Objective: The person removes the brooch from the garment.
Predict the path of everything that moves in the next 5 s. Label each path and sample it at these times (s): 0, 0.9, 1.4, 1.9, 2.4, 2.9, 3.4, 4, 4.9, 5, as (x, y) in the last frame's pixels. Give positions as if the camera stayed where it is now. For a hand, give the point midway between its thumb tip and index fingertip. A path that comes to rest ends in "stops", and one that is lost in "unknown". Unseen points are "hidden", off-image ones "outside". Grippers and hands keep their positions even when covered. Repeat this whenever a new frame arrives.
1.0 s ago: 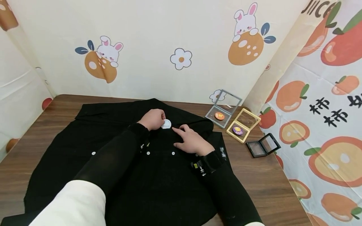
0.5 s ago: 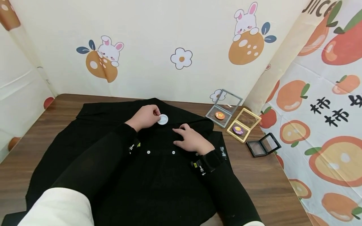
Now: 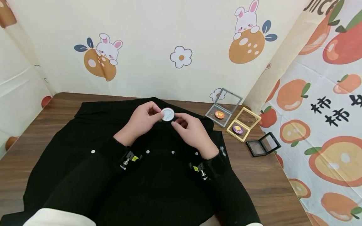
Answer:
round pin brooch with a white back and red-orange front: (167, 114) (168, 124) (168, 128) (169, 131) (169, 131) (169, 131) (167, 132) (170, 136) (173, 139) (173, 138)
left hand: (162, 114) (162, 125) (161, 130) (162, 133) (162, 134) (162, 134) (161, 132) (163, 136) (165, 139) (165, 139)
right hand: (173, 119) (169, 123) (169, 129) (169, 130) (169, 130) (169, 130) (168, 132) (167, 134) (170, 137) (171, 137)

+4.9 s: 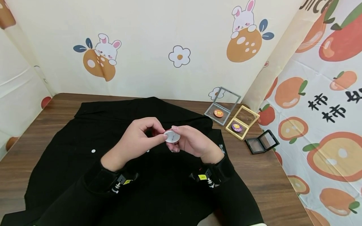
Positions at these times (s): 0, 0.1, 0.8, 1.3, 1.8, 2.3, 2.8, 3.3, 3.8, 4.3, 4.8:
round pin brooch with a white back and red-orange front: (172, 136) (173, 136) (173, 132) (169, 134) (191, 134) (208, 133) (242, 135) (250, 139) stops
left hand: (165, 137) (165, 137) (157, 136) (156, 143) stops
right hand: (170, 135) (170, 135) (167, 130) (164, 133) (175, 141) (205, 134) (241, 136) (251, 142) (254, 143) stops

